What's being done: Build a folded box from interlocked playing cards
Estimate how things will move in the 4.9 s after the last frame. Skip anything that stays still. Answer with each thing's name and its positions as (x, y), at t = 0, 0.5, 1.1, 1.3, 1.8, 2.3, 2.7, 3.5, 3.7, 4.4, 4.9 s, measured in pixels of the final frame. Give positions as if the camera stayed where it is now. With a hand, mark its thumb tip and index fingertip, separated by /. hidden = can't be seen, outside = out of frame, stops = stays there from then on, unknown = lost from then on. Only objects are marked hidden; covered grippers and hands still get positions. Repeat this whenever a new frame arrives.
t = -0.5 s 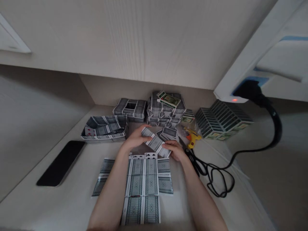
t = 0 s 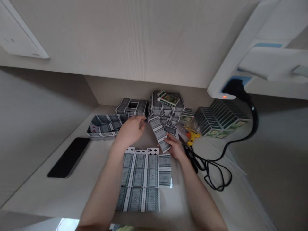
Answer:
narrow strip of interlocked playing cards: (160, 134) (163, 136) (169, 137) (170, 143) (174, 152) (174, 157) stops
cross-shaped sheet of interlocked playing cards: (138, 180) (136, 176) (141, 167) (139, 168) (138, 167) (141, 164) stops
left hand: (145, 127)/(147, 122) (146, 150)/(145, 154) (157, 156)/(160, 143) (155, 171)/(157, 149) (161, 169)/(159, 151) (163, 167)/(162, 152) (163, 167)/(162, 152) unknown
right hand: (165, 140)/(164, 136) (166, 137)/(165, 136) (170, 139)/(170, 135) (169, 141)/(169, 134) (171, 141)/(170, 138) (171, 148)/(171, 140) stops

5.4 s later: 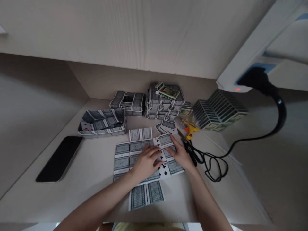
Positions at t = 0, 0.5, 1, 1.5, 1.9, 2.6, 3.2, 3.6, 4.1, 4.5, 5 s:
left hand: (162, 163)/(163, 154) (167, 176)/(167, 153) (167, 181)/(165, 159) (167, 181)/(165, 161) (166, 182)/(164, 164) (160, 162)/(162, 155) (158, 161)/(160, 160) stops

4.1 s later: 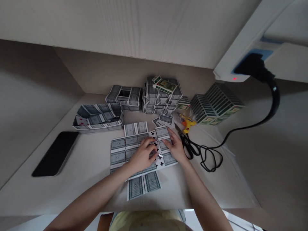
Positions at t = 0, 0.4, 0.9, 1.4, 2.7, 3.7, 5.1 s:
left hand: (156, 153)/(157, 153) (157, 153)/(157, 152) (157, 154)/(157, 153) (157, 154)/(156, 153) (157, 154)/(156, 155) (151, 147)/(154, 140) (153, 142)/(152, 134)

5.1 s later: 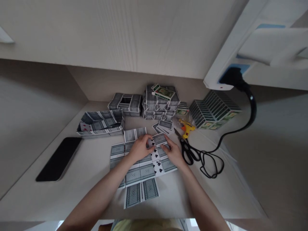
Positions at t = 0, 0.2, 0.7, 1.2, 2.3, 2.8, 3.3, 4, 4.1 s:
narrow strip of interlocked playing cards: (164, 152) (164, 152) (164, 153) (167, 153) (166, 153) (165, 154) (165, 154) (168, 159) (168, 159)
left hand: (153, 147)/(152, 140) (154, 147)/(153, 140) (154, 147)/(154, 142) (153, 172)/(158, 155) (155, 172)/(158, 157) (155, 172)/(158, 157) (155, 173)/(158, 158) (156, 182)/(159, 156) (156, 182)/(160, 157)
right hand: (163, 146)/(164, 134) (162, 146)/(164, 134) (161, 147)/(163, 134) (165, 146)/(168, 135) (161, 146)/(166, 136) (159, 147)/(163, 136) (159, 148)/(161, 137) (166, 147)/(170, 139) (166, 146)/(170, 139)

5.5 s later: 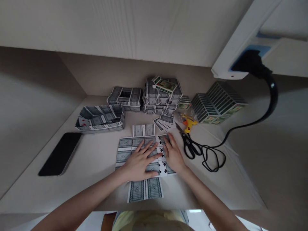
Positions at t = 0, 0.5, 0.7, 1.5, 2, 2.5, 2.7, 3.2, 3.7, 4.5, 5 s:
left hand: (158, 175)/(162, 154) (158, 175)/(163, 155) (157, 175)/(163, 157) (157, 175)/(163, 158) (158, 175)/(161, 156) (158, 175)/(161, 157) (158, 174)/(161, 156) (155, 173)/(157, 149) (153, 175)/(157, 149) (153, 176)/(157, 150) (153, 170)/(155, 147)
right hand: (165, 147)/(164, 137) (165, 147)/(165, 136) (166, 145)/(168, 135) (165, 147)/(162, 136) (170, 148)/(168, 137) (168, 151)/(165, 139) (167, 148)/(169, 136) (166, 140)/(168, 131) (162, 144)/(163, 132) (159, 147)/(157, 135) (163, 141)/(162, 135)

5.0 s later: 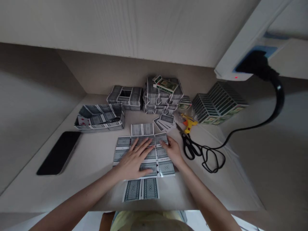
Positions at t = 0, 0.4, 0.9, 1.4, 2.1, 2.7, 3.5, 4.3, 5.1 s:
right hand: (162, 141)/(162, 135) (164, 138)/(163, 142) (164, 139)/(164, 137) (164, 144)/(168, 134) (164, 143)/(165, 135) (167, 150)/(169, 142) (161, 151)/(163, 136) (157, 147)/(156, 142) (158, 146)/(156, 142)

